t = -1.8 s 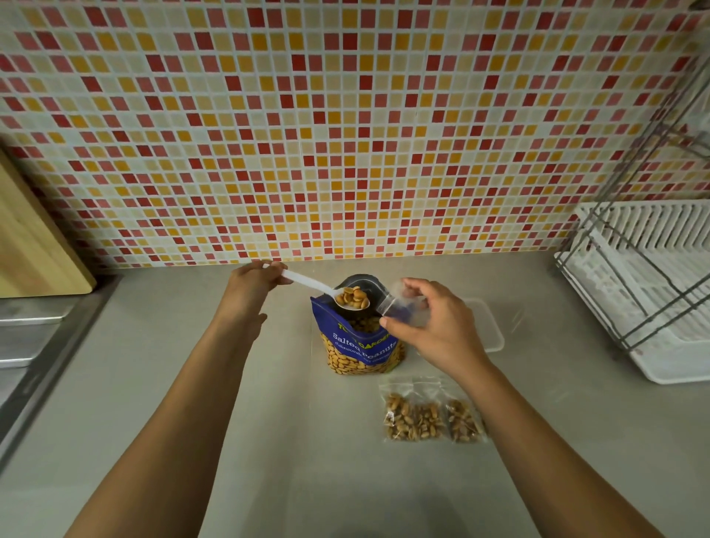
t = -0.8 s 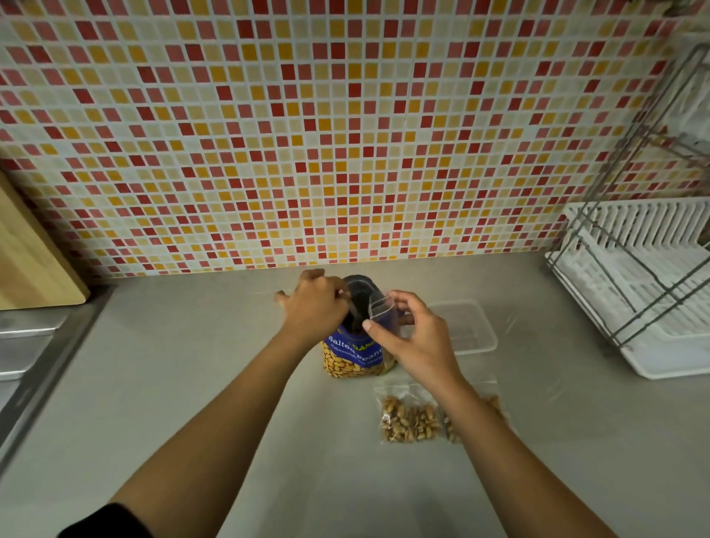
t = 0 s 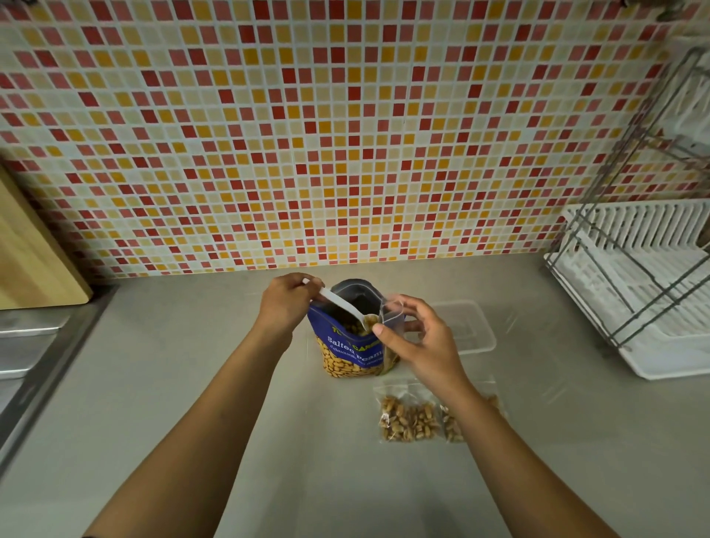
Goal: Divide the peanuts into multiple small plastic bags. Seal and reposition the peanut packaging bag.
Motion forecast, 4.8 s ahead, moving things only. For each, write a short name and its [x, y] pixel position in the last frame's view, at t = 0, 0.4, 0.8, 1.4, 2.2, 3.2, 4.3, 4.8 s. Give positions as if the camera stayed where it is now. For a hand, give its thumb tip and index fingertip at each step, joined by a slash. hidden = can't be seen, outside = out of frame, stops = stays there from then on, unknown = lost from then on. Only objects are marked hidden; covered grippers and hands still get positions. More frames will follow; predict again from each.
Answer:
white plastic spoon: [341, 302] [324, 297] [321, 256] [325, 272] [318, 308] [318, 308] [331, 318] [256, 277]
small clear bag of peanuts: [392, 329] [407, 317] [379, 308] [393, 308] [372, 320] [360, 419] stops
left hand: [313, 276]/[321, 282] [286, 271]/[290, 274] [290, 215]/[298, 227] [301, 245]/[307, 249] [361, 324]/[371, 324] [352, 416]/[342, 418] [320, 286]/[311, 287] [231, 285]/[228, 287]
right hand: [379, 325]/[392, 297] [383, 317]/[403, 283] [351, 312]/[374, 278] [373, 288]/[402, 264] [383, 284]/[389, 286] [372, 388]/[378, 384] [398, 304]/[396, 297] [393, 300]/[387, 289]

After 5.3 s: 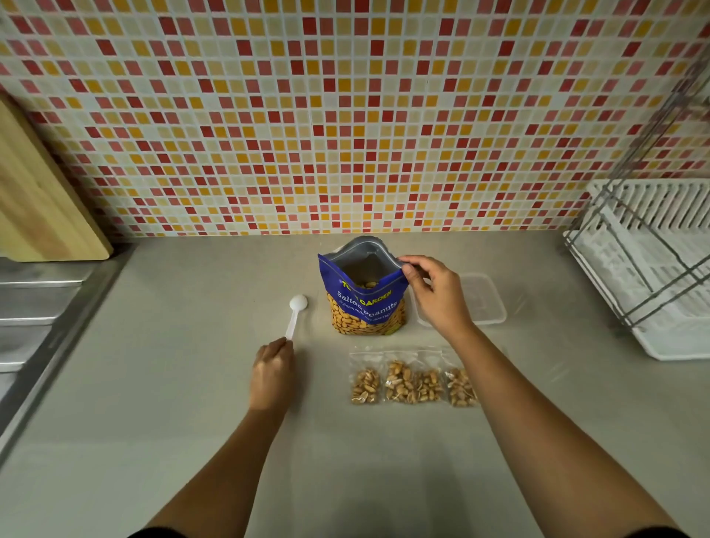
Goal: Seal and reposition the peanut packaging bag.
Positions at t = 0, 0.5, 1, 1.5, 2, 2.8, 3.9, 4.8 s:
blue salted peanuts pouch: [365, 293] [365, 294] [362, 290] [359, 290] [368, 295] [368, 288] [358, 272] [348, 214]
left hand: [283, 372]/[288, 360] [300, 305]/[290, 291] [319, 269]/[316, 259] [365, 257]/[362, 232] [396, 257]/[394, 252] [352, 253]/[347, 246] [346, 293]/[320, 277] [338, 240]/[312, 238]
right hand: [406, 267]/[402, 258] [406, 280]/[401, 256] [411, 267]/[412, 263] [406, 265]/[405, 264] [410, 266]/[408, 265] [415, 261]/[417, 262] [365, 293]/[384, 271] [355, 241]/[378, 224]

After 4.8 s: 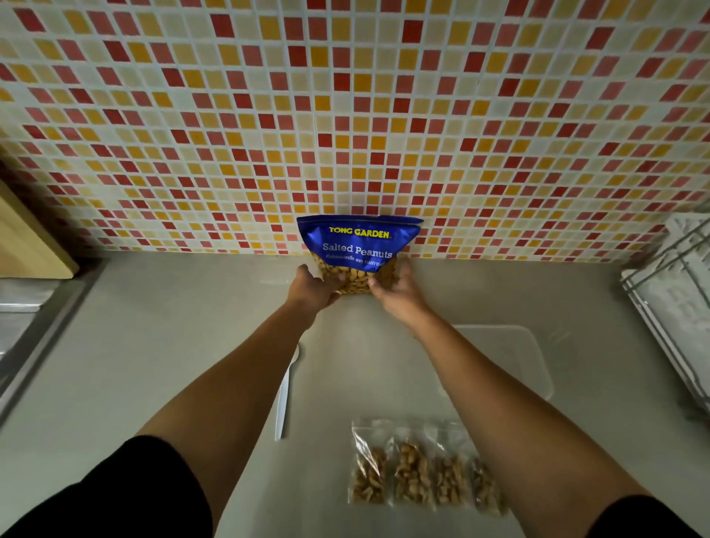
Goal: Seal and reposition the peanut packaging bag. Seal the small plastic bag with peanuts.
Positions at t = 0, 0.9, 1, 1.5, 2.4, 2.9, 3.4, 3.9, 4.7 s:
small clear bag of peanuts: [371, 466] [371, 470] [370, 461] [355, 487] [350, 491] [362, 486] [329, 477] [318, 491] [312, 486]
small clear bag of peanuts: [412, 466] [412, 466] [412, 466] [412, 466] [412, 466] [412, 466] hidden hidden [423, 495]
left hand: [344, 275]/[314, 266] [354, 437]/[351, 430] [355, 438]/[350, 438] [347, 449]/[350, 445] [355, 440]/[357, 442] [329, 433]/[329, 435] [314, 492]/[310, 478] [304, 467]/[293, 450] [409, 433]/[403, 429]
right hand: [366, 280]/[395, 256] [387, 432]/[383, 421] [386, 429]/[382, 423] [377, 440]/[375, 434] [371, 442]/[368, 448] [379, 444]/[378, 455] [347, 435]/[348, 432] [353, 434]/[354, 421] [433, 442]/[432, 432]

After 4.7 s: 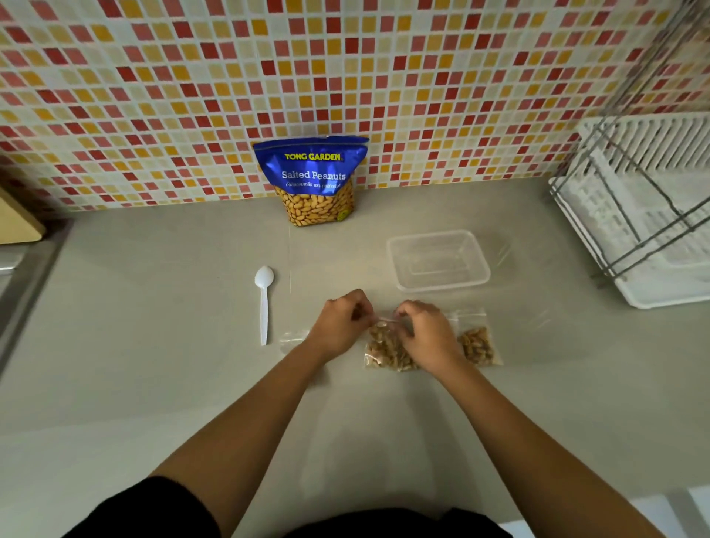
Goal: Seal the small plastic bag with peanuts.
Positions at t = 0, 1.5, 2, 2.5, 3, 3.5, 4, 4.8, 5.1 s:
small clear bag of peanuts: [383, 344] [369, 305] [340, 324] [328, 359] [335, 360] stops
small clear bag of peanuts: [408, 357] [408, 357] [408, 357] [408, 357] [408, 357] [414, 348] [393, 342] [386, 337] [386, 331]
left hand: [372, 316]/[368, 313] [351, 267]/[349, 269] [336, 334]/[333, 319] [319, 358]/[312, 359] [357, 326]/[358, 320] [394, 324]/[392, 322] [378, 317]/[382, 311] [363, 293]/[363, 294] [357, 291]/[354, 292]
right hand: [393, 322]/[393, 315] [388, 270]/[385, 271] [357, 287]/[357, 290] [343, 330]/[345, 326] [419, 321]/[415, 304] [417, 325]/[415, 319] [397, 319]/[394, 313] [395, 293]/[392, 295] [397, 289]/[395, 291]

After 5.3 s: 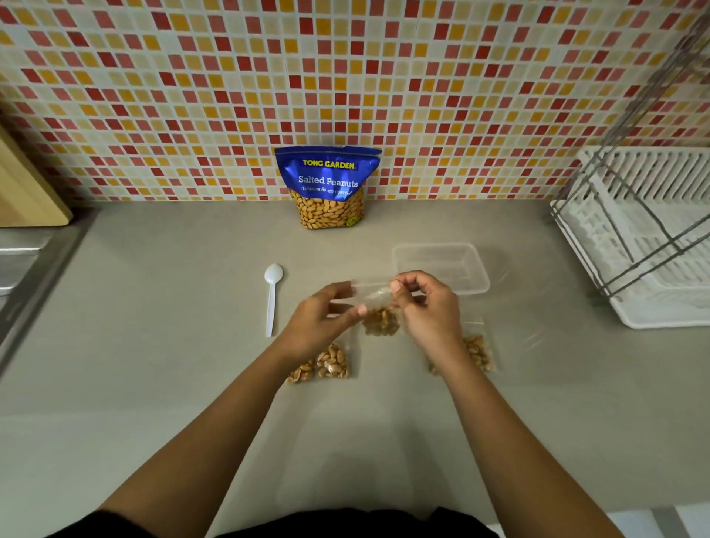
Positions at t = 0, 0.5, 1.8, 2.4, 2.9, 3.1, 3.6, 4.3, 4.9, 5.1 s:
small clear bag of peanuts: [379, 312] [363, 347] stops
small clear bag of peanuts: [434, 366] [434, 366] [437, 328] [402, 322] [417, 303] [411, 311] [393, 345] stops
small clear bag of peanuts: [477, 347] [477, 347] [477, 347] [477, 347] [477, 347] [477, 347] [477, 347] [471, 350] [468, 346] [455, 338]
left hand: [371, 310]/[361, 294] [353, 357]/[348, 354] [420, 318]/[421, 313] [399, 295]/[399, 298] [393, 274]/[389, 278] [390, 286]/[382, 290] [380, 357]/[382, 365] [429, 326]/[421, 317] [454, 322]/[452, 322] [443, 310]/[444, 307]
right hand: [394, 283]/[390, 282] [373, 321]/[374, 322] [444, 319]/[445, 312] [410, 294]/[404, 297] [426, 276]/[422, 280] [420, 282]/[417, 288] [403, 316]/[404, 317] [479, 314]/[480, 310] [481, 326]/[482, 323] [465, 308]/[465, 304]

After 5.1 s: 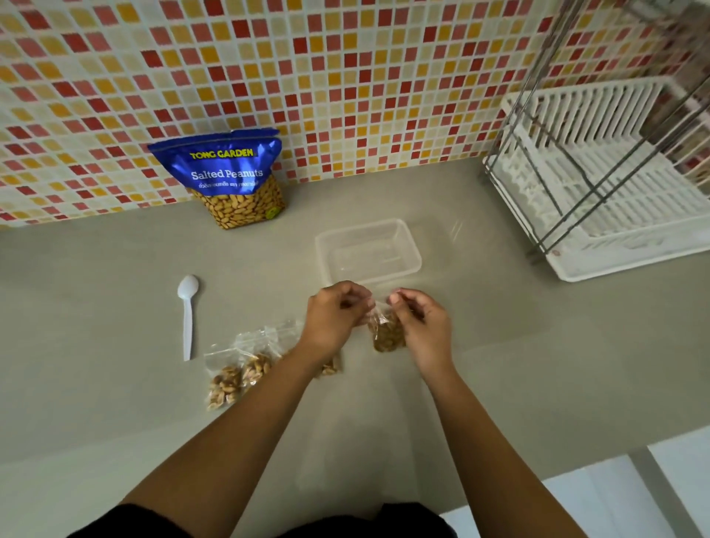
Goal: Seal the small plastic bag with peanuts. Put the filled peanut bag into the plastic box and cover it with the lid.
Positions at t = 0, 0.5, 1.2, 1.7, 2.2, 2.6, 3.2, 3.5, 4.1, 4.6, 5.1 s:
small clear bag of peanuts: [386, 327] [315, 317] [311, 305] [330, 308] [340, 342] stops
clear plastic box: [367, 254] [367, 254] [367, 254] [367, 254] [367, 254] [367, 254] [341, 251] [264, 269] [267, 275] stops
clear plastic lid: [368, 251] [368, 251] [368, 251] [368, 251] [368, 251] [368, 251] [340, 247] [262, 266] [255, 220] [347, 229] [349, 251]
left hand: [368, 301]/[368, 297] [311, 280]/[314, 273] [306, 260]/[305, 262] [304, 273]/[301, 274] [327, 359]/[322, 351] [315, 303]/[303, 301] [289, 269]/[282, 255] [213, 298]/[211, 281] [195, 241]/[191, 226] [223, 275]/[209, 259] [205, 292]/[209, 276]
right hand: [392, 295]/[391, 290] [327, 275]/[326, 274] [332, 258]/[326, 260] [344, 265]/[342, 266] [352, 315]/[356, 317] [386, 278]/[389, 265] [379, 255]/[383, 243] [313, 274]/[318, 255] [309, 226]/[316, 210] [369, 252]/[387, 237] [352, 294]/[377, 275]

